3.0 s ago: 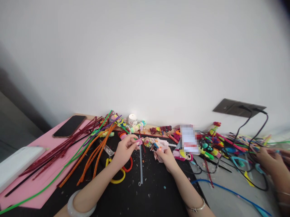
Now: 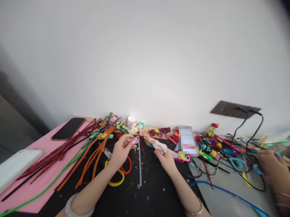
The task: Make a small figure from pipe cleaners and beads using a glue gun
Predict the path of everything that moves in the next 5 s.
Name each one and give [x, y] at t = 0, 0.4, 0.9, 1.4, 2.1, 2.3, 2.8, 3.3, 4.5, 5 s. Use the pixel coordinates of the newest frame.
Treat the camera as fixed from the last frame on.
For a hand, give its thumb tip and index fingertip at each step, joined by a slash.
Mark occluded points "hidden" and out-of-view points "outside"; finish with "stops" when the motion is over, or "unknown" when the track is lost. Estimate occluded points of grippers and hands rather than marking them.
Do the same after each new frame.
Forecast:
small pink pipe cleaner figure: [135, 141] [136, 141] [142, 148] [144, 149] [145, 149] [146, 149] [145, 150] stops
left hand: [137, 140]/[133, 139] [139, 140]/[133, 138] [146, 147]/[140, 144] [146, 149]/[143, 148] [142, 149]/[143, 146] [142, 150]/[145, 149] [142, 150]/[145, 148] [142, 150]/[147, 150] stops
right hand: [153, 150]/[152, 149] [157, 153]/[155, 141] [148, 152]/[144, 152] [148, 151]/[144, 153] [147, 149]/[145, 152] [147, 149]/[145, 152] [146, 149]/[145, 153] [146, 150]/[145, 154] [148, 152]/[146, 147] [147, 152]/[146, 148]

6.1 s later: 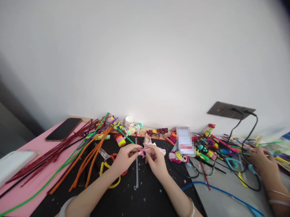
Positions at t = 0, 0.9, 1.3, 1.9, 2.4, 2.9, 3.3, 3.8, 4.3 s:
left hand: [141, 152]/[143, 150] [141, 153]/[143, 149] [141, 153]/[142, 149] [141, 153]/[141, 150] [142, 153]/[142, 152] [141, 153]/[142, 157] [141, 153]/[141, 159] [141, 154]/[140, 159] [141, 154]/[143, 154]

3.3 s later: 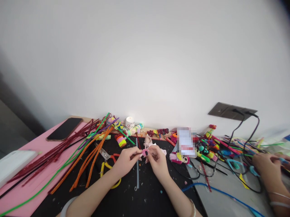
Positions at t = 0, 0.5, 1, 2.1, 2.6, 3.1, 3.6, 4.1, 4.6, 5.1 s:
left hand: [142, 154]/[141, 159] [141, 154]/[141, 160] [142, 154]/[144, 154] [143, 149]/[143, 146] [141, 150]/[143, 147] [141, 150]/[142, 148] [141, 150]/[142, 149] stops

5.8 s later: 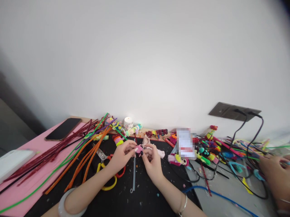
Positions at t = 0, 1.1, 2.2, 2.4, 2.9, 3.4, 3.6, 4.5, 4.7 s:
small pink pipe cleaner figure: [139, 149] [132, 142] [133, 143] [134, 143] [133, 143] [132, 142] [131, 140] [141, 151] [141, 151]
left hand: [139, 148]/[136, 147] [132, 141]/[130, 140] [132, 142]/[133, 141] [132, 142]/[133, 141] [131, 142]/[133, 141] [130, 141]/[132, 140] [129, 139]/[130, 138] [140, 151]/[139, 149] [139, 152]/[139, 149]
right hand: [143, 152]/[143, 147] [147, 149]/[146, 145] [147, 150]/[150, 154] [147, 149]/[150, 154] [147, 149]/[150, 153] [147, 150]/[147, 152] [147, 150]/[146, 148] [144, 154]/[140, 155] [144, 154]/[140, 157]

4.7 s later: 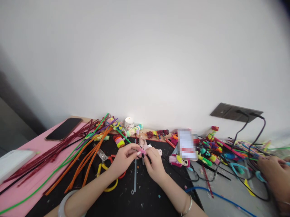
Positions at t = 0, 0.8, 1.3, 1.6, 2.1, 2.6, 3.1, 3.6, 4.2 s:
right hand: [145, 154]/[141, 158] [145, 154]/[143, 160] [145, 154]/[143, 160] [145, 154]/[143, 159] [145, 154]/[141, 152] stops

